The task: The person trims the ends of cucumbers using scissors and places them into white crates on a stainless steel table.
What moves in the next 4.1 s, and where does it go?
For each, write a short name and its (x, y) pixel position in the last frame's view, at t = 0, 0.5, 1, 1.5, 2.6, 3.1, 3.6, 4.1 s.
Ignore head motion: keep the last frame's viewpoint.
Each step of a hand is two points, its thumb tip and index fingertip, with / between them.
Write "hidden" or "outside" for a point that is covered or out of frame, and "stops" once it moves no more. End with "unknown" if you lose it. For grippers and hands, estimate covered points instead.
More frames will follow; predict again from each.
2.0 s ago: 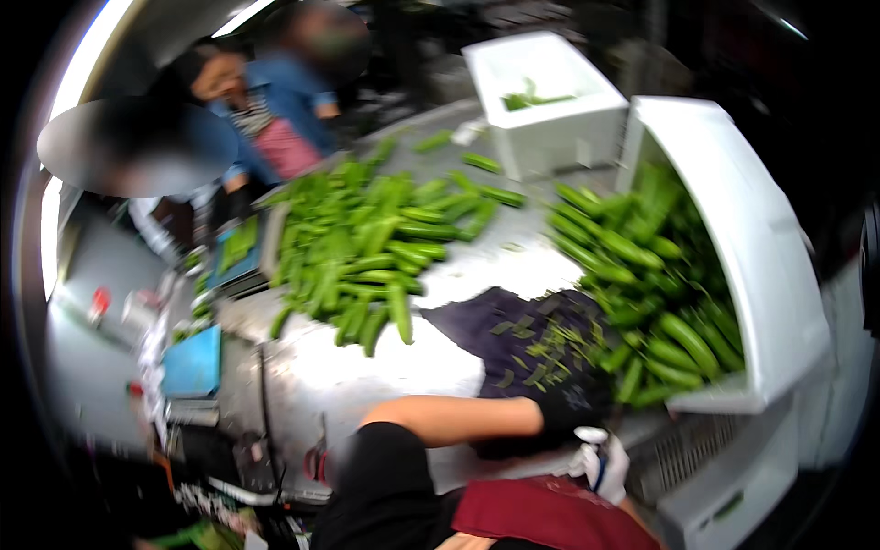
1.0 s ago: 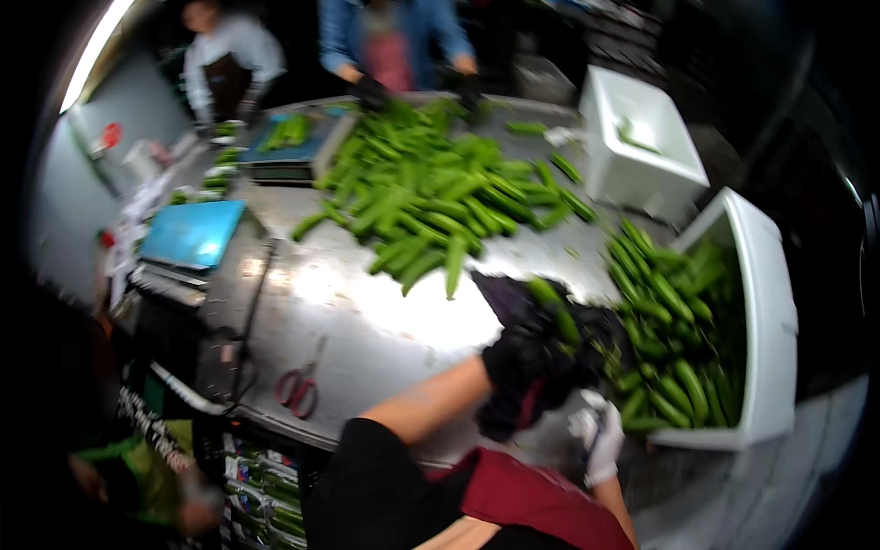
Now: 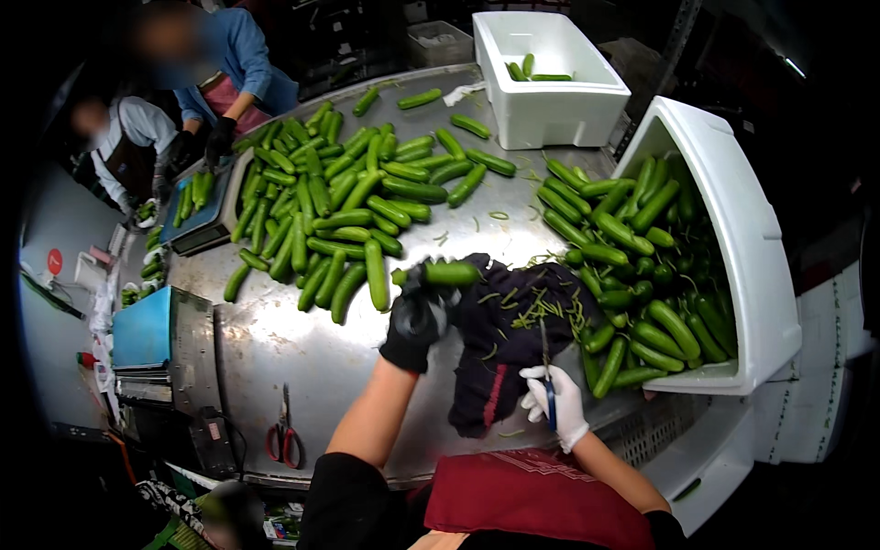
blue-handled scissors: (547, 375) (554, 393) (561, 399) (569, 368) (548, 377) (577, 403) stops
pair of green cucumbers: hidden hidden (596, 248) (532, 249) (440, 276) hidden hidden hidden
left hand: (409, 268)/(425, 258) (580, 265)/(599, 214) (599, 266)/(604, 247) (517, 224)/(541, 216) (408, 266)/(440, 252) (587, 317)/(591, 270) (610, 288)/(605, 269) (493, 320)/(506, 287)
right hand: (532, 382)/(528, 376) (539, 395)/(536, 382) (544, 402)/(542, 389) (557, 373)/(565, 354) (534, 388)/(531, 377) (560, 404)/(563, 387) (556, 404)/(558, 386) (557, 396)/(560, 379)

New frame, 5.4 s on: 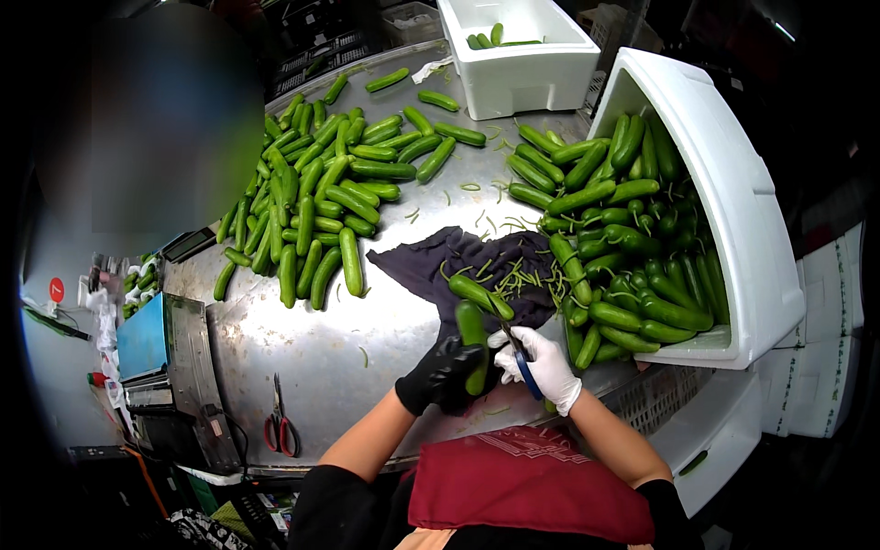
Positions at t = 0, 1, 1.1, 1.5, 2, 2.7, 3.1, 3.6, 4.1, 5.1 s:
blue-handled scissors: (517, 346) (566, 338) (557, 349) (579, 383) (578, 377) (569, 386) (534, 382) (531, 376) (540, 374) (537, 341)
pair of green cucumbers: (474, 323) (472, 210) (477, 90) hidden hidden hidden hidden hidden hidden hidden
green cucumber: hidden hidden hidden (557, 364) (557, 364) (498, 358) (477, 368) (483, 353) (455, 316) (407, 252)
long green cucumber: (535, 198) (535, 198) (535, 198) (535, 198) (535, 198) (535, 198) (535, 198) (535, 198) (535, 198) (477, 281)
left hand: (482, 389)/(494, 344) (471, 200)/(489, 196) (492, 102)/(492, 86) (531, 196)/(536, 187) (528, 366)/(537, 355) (505, 356)/(522, 352) (487, 362)/(504, 369) (489, 365)/(486, 365) (489, 194)/(504, 181) (472, 292)/(488, 263)
right hand: (500, 355)/(498, 340) (536, 343)/(536, 318) (533, 356)/(533, 333) (562, 386)/(569, 367) (562, 383)/(582, 365) (543, 393)/(544, 370) (518, 401)/(520, 379) (515, 384)/(515, 380) (525, 383)/(521, 377) (516, 344)/(526, 321)

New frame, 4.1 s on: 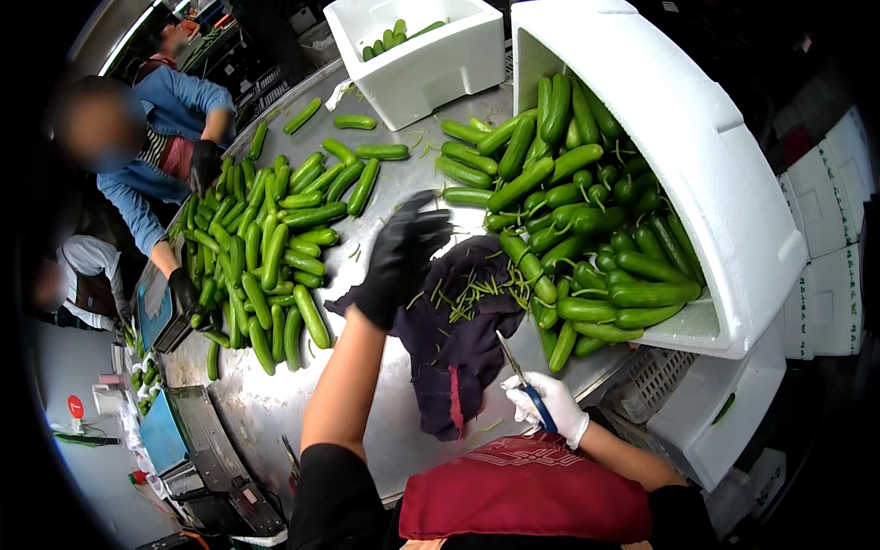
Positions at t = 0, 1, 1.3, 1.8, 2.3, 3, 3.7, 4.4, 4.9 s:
blue-handled scissors: (524, 382) (508, 355) (511, 369) (517, 371) (522, 377) (523, 379) (520, 372) (520, 369) (519, 365)
green cucumber: (418, 350) (356, 296) stops
long green cucumber: (470, 198) (424, 315) (437, 337) (436, 340) (389, 154) hidden hidden hidden hidden
left hand: (408, 221)/(424, 198) (413, 336)/(427, 295) (429, 362)/(437, 321) (452, 372)/(446, 330) (384, 167)/(404, 144) (466, 195)/(474, 151) (455, 232)/(446, 183) (453, 212)/(431, 164) (440, 344)/(406, 277)
right hand: (510, 396)/(506, 389) (486, 364)/(491, 337) (487, 376)/(487, 361) (500, 379)/(496, 368) (507, 388)/(502, 376) (509, 391)/(504, 377) (513, 383)/(503, 377) (510, 383)/(503, 372) (501, 379)/(509, 346)

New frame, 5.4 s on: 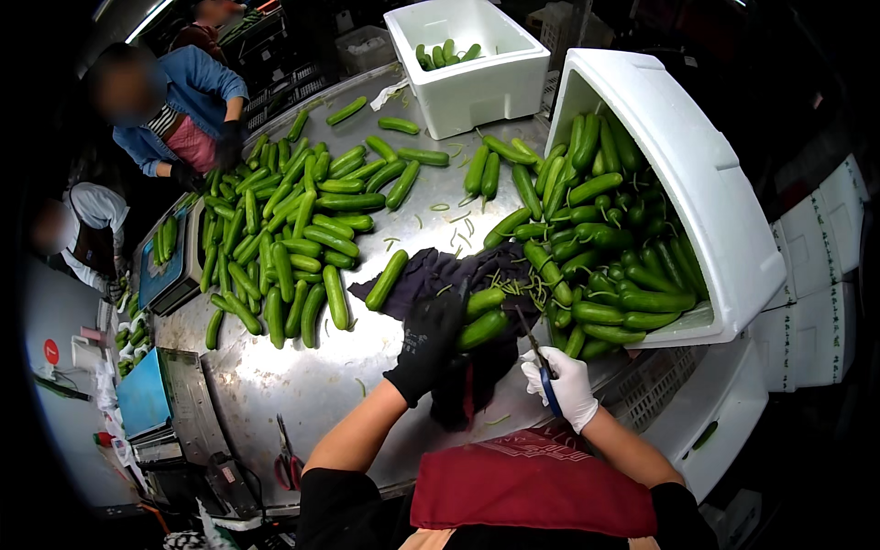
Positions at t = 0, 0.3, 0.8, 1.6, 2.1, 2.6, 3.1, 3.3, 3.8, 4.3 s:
blue-handled scissors: (542, 362) (530, 369) (514, 350) (532, 374) (535, 376) (526, 353) (524, 335) (522, 349) (527, 369) (519, 372)
pair of green cucumbers: (483, 316) (429, 295) (456, 317) hidden hidden hidden hidden hidden hidden hidden
pair of green cucumbers: (483, 172) (483, 172) (483, 172) (483, 172) (491, 166) (444, 218) (471, 306) (478, 308) (444, 298) (344, 232)
left hand: (476, 353)/(467, 291) (411, 288)/(438, 260) (441, 304)/(468, 284) (268, 214)/(290, 198) (498, 190)/(480, 150) (424, 203)/(441, 202) (432, 293)/(470, 272) (436, 291)/(474, 276) (468, 307)/(449, 268) (354, 265)/(324, 214)
right hand: (526, 370)/(528, 354) (516, 375)/(527, 350) (527, 358)/(516, 325) (516, 381)/(517, 368) (517, 382)/(518, 370) (517, 356)/(528, 333) (518, 342)/(528, 322) (515, 354)/(525, 333) (508, 377)/(511, 362) (506, 381)/(503, 374)

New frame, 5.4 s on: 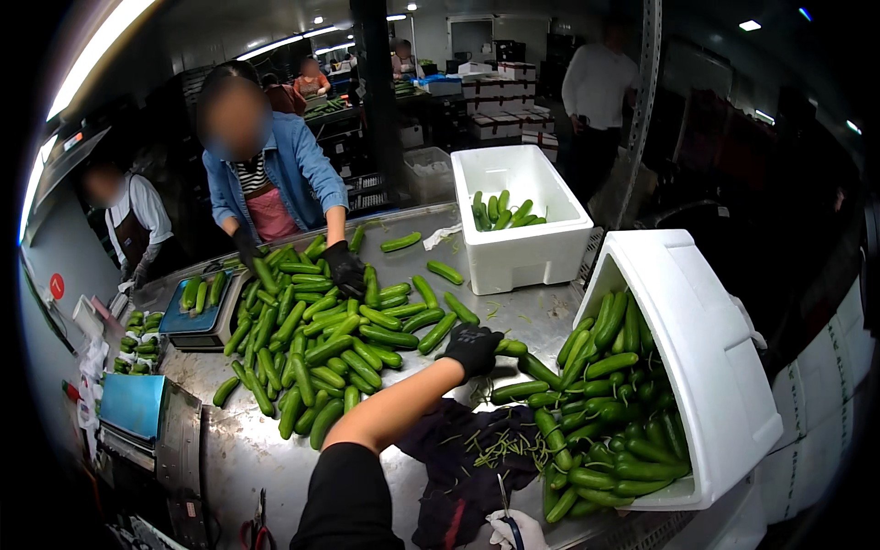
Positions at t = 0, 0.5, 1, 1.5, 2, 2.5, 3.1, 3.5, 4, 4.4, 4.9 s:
blue-handled scissors: (509, 520) (537, 471) (537, 489) (506, 480) (491, 489) (500, 498) (495, 511) (513, 524) (514, 522) (516, 519) (511, 505)
pair of green cucumbers: (506, 348) (459, 499) (477, 484) (423, 465) (423, 457) (428, 457) (416, 434) hidden hidden hidden hidden
pair of green cucumbers: hidden (532, 381) (532, 381) (532, 381) (532, 381) (532, 381) (532, 381) (532, 381) (533, 383) (512, 367) (450, 421)
left hand: (499, 359)/(499, 345) (452, 494)/(465, 477) (467, 481)/(469, 442) (418, 448)/(434, 425) (395, 433)/(423, 410) (398, 438)/(434, 415) (375, 419)/(397, 398) (477, 362)/(486, 337) (529, 393)/(529, 369) (506, 391)/(511, 345) (434, 410)/(470, 405)
right hand: (493, 523)/(490, 518) (535, 475)/(509, 482) (519, 504)/(513, 489) (482, 486)/(487, 466) (477, 488)/(490, 463) (485, 495)/(495, 476) (477, 513)/(476, 510) (496, 527)/(493, 521) (499, 525)/(497, 518) (500, 524)/(500, 514) (503, 505)/(517, 486)

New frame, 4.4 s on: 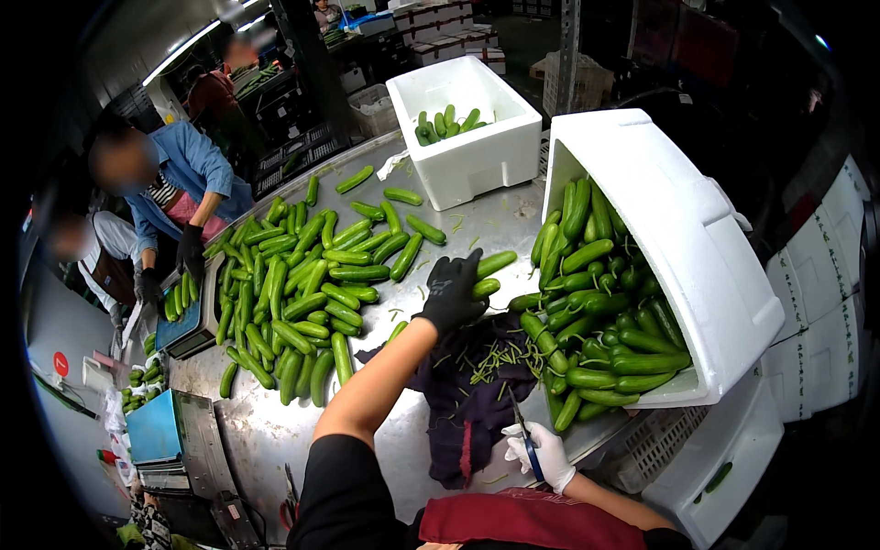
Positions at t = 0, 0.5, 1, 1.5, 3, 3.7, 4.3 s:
blue-handled scissors: (525, 434) (515, 419) (508, 412) (511, 414) (536, 437) (537, 438) (537, 448)
pair of green cucumbers: (485, 275) (429, 343) (450, 371) (461, 379) hidden hidden hidden
left hand: (485, 301)/(478, 253) (410, 334)/(446, 322) (431, 363)/(470, 347) (433, 373)/(474, 357) (526, 342)/(547, 319) (525, 341)/(527, 323) (451, 406)/(458, 371)
right hand: (511, 442)/(509, 431) (507, 421)/(515, 399) (497, 418)/(507, 401) (500, 421)/(512, 401) (519, 442)/(518, 434) (522, 442)/(520, 435) (520, 453)/(518, 442)

